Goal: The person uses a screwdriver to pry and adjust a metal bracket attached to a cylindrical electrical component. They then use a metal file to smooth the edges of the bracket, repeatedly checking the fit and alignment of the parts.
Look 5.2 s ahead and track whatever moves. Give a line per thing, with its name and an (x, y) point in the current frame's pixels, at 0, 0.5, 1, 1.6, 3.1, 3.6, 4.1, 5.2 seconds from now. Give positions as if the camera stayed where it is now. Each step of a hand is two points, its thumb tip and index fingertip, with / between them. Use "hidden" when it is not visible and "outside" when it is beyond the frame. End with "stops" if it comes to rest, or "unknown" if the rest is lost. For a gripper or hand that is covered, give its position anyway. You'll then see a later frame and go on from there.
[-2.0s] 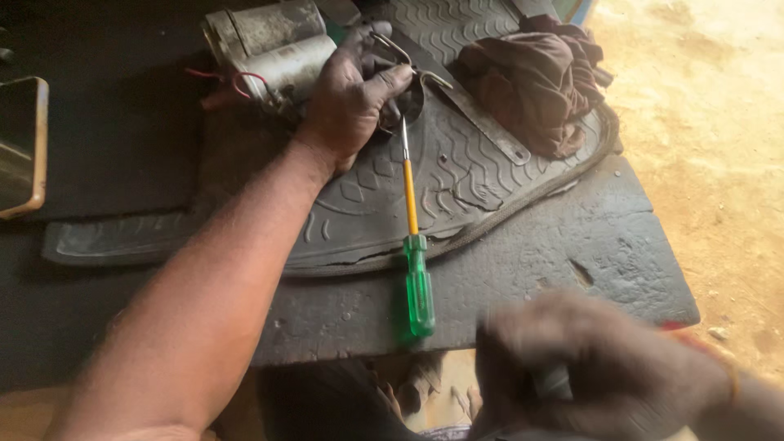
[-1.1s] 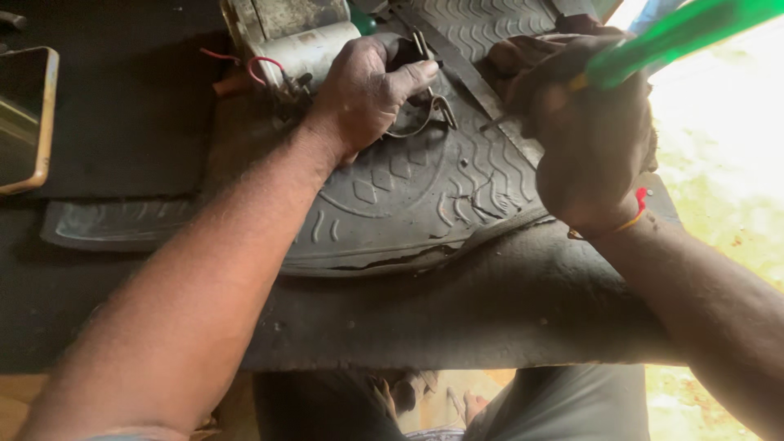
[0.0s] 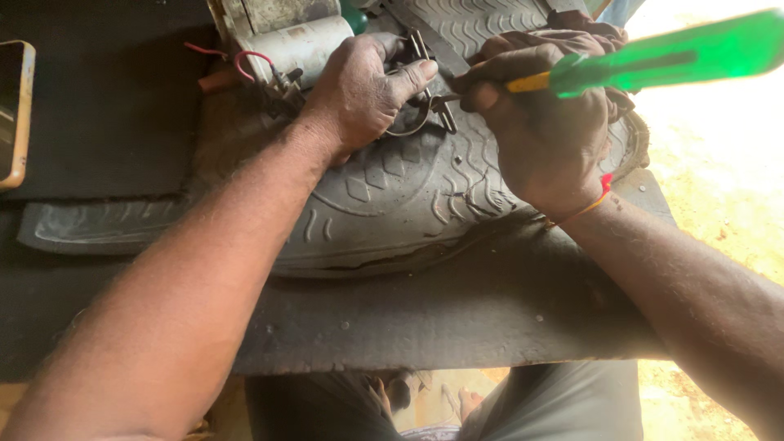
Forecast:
green-handled screwdriver with yellow shaft: (554, 80) (548, 47) (600, 48) (576, 47) (487, 198) (478, 198) (462, 192) (566, 134)
metal ring clamp bracket: (416, 104) (421, 110) (417, 119) (416, 130) (394, 119) (402, 123) (396, 121) (402, 98)
left hand: (432, 67)/(422, 77) (434, 73)/(422, 76) (444, 57)/(419, 93) (434, 58)/(414, 91) (396, 24)/(393, 71) (413, 36)/(396, 86) (397, 18)/(385, 75) outside/(404, 45)
right hand: (471, 84)/(484, 70) (480, 62)/(482, 62) (509, 50)/(514, 52) (494, 72)/(495, 67) (454, 178)/(424, 148) (449, 185)/(427, 143) (441, 178)/(429, 129) (507, 115)/(494, 104)

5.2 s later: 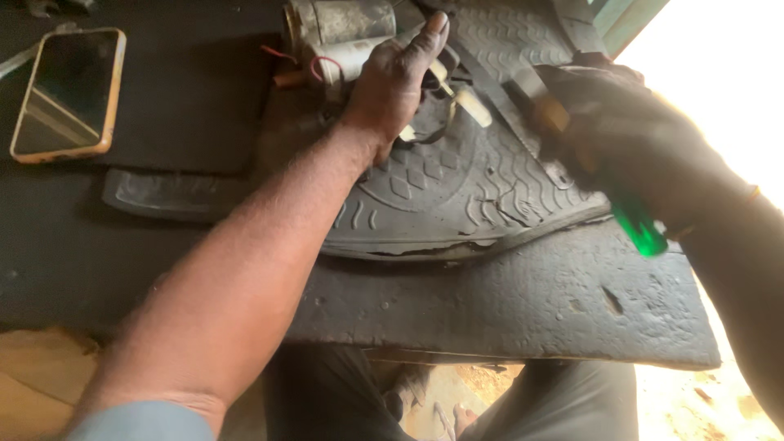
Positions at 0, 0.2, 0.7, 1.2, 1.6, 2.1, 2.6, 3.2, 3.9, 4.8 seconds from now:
green-handled screwdriver with yellow shaft: (582, 149) (533, 107) (518, 112) (525, 102) (517, 107) (513, 111) (518, 110) (501, 107) (496, 116) (496, 116)
metal ring clamp bracket: (437, 108) (439, 96) (441, 105) (448, 108) (457, 111) (463, 113) (460, 121) (455, 114) (458, 115) (461, 121)
left hand: (436, 21)/(443, 63) (428, 31)/(444, 45) (442, 73)/(446, 77) (422, 63)/(431, 57) (439, 61)/(447, 57) (468, 74)/(452, 90) (454, 89)/(449, 94) (444, 82)/(438, 88) (449, 84)/(443, 88) (456, 94)/(450, 96)
right hand: (531, 129)/(518, 119) (517, 79)/(497, 71) (496, 84)/(494, 55) (513, 71)/(503, 50) (483, 95)/(493, 56) (484, 92)/(497, 53) (487, 98)/(497, 53) (482, 99)/(486, 56) (479, 94)/(471, 82) (487, 98)/(477, 88)

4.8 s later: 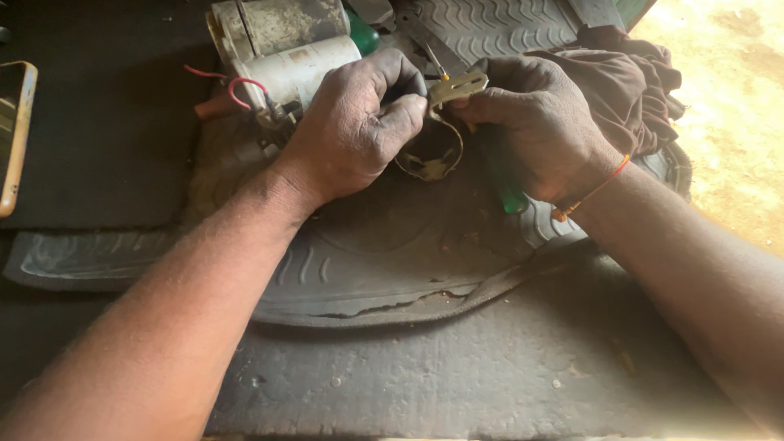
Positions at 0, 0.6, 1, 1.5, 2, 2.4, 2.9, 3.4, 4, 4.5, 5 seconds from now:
metal ring clamp bracket: (432, 135) (434, 134) (431, 131) (430, 122) (431, 123) (434, 126) (435, 126) (447, 119) stops
left hand: (420, 104)/(415, 106) (421, 106)/(415, 111) (412, 88)/(409, 106) (391, 74)/(409, 81) (397, 79)/(408, 91) (398, 83)/(410, 94) (401, 79)/(410, 91) (424, 114)/(424, 91) (409, 106)/(425, 90) (417, 99)/(426, 77) (414, 98)/(423, 77)
right hand: (464, 102)/(449, 90) (461, 105)/(451, 89) (458, 98)/(449, 57) (441, 114)/(457, 65) (438, 119)/(437, 85) (442, 116)/(439, 87) (440, 111)/(441, 91) (453, 99)/(448, 95) (452, 99)/(446, 93) (454, 94)/(448, 88) (453, 95)/(451, 84)

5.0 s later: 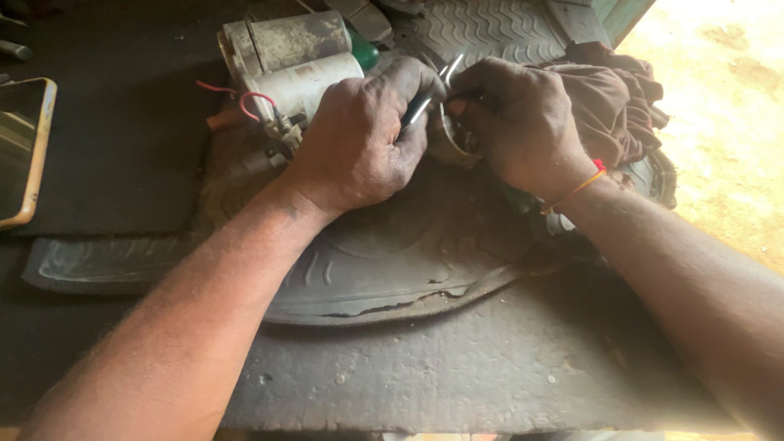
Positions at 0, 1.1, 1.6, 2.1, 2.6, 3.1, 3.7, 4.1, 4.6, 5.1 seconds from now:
metal ring clamp bracket: (451, 127) (429, 171) (438, 183) (441, 194) (452, 192) (449, 181) (437, 151) (447, 139) (432, 142) (431, 144)
left hand: (421, 110)/(431, 90) (434, 149)/(419, 122) (422, 156)/(417, 120) (421, 165)/(417, 158) (431, 173)/(420, 163) (455, 162)/(427, 153) (410, 76)/(429, 75) (413, 87)/(448, 107) (422, 117)/(438, 114) (424, 117)/(432, 110)
right hand: (457, 107)/(455, 97) (445, 157)/(441, 123) (442, 164)/(448, 145) (449, 170)/(457, 151) (457, 165)/(471, 151) (459, 165)/(458, 139) (453, 149)/(450, 110) (460, 139)/(454, 103) (447, 142)/(444, 106) (448, 141)/(440, 97)

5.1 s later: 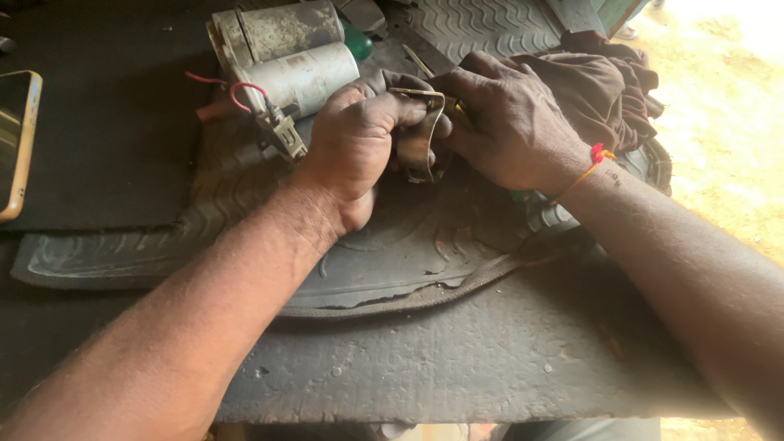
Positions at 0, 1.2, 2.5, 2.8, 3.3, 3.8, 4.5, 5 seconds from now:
green-handled screwdriver with yellow shaft: (466, 118) (466, 118) (466, 118) (466, 118) (466, 118) (466, 118) (466, 118) (475, 89)
metal ring clamp bracket: (423, 132) (391, 129) (401, 139) (419, 99) (405, 78) (389, 80) (417, 77) (412, 65)
left hand: (415, 105)/(423, 99) (390, 135)/(412, 103) (413, 129)/(397, 45) (411, 89)/(377, 6) (418, 106)/(411, 100) (395, 113)/(403, 96) (433, 122)/(412, 94) (417, 109)/(405, 74)
right hand: (439, 130)/(431, 85) (481, 115)/(451, 102) (433, 163)/(425, 102) (441, 136)/(456, 96) (436, 124)/(464, 100) (427, 147)/(423, 103) (457, 136)/(473, 107) (494, 84)/(467, 83)

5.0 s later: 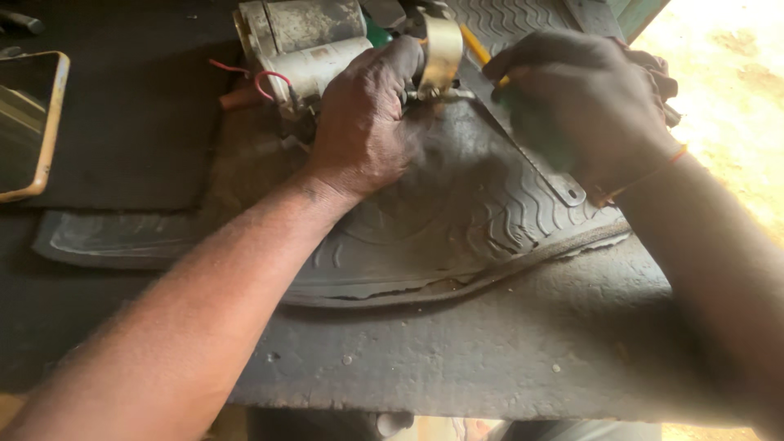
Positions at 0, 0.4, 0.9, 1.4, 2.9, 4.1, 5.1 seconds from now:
green-handled screwdriver with yellow shaft: (502, 81) (530, 67) (595, 72) (540, 20) (617, 55) (626, 53) (600, 54)
metal ring clamp bracket: (439, 55) (442, 71) (441, 68) (443, 59) (434, 64) stops
left hand: (442, 100)/(431, 64) (441, 99)/(436, 79) (443, 93)/(429, 76) (445, 99)/(434, 100) (447, 104)/(435, 97) (440, 108)/(428, 102) (444, 108)/(428, 86)
right hand: (520, 77)/(492, 77) (558, 36)/(541, 32) (551, 78)/(532, 78) (580, 10)/(571, 25) (687, 51)/(659, 34) (665, 51)/(646, 38) (630, 44)/(641, 35)

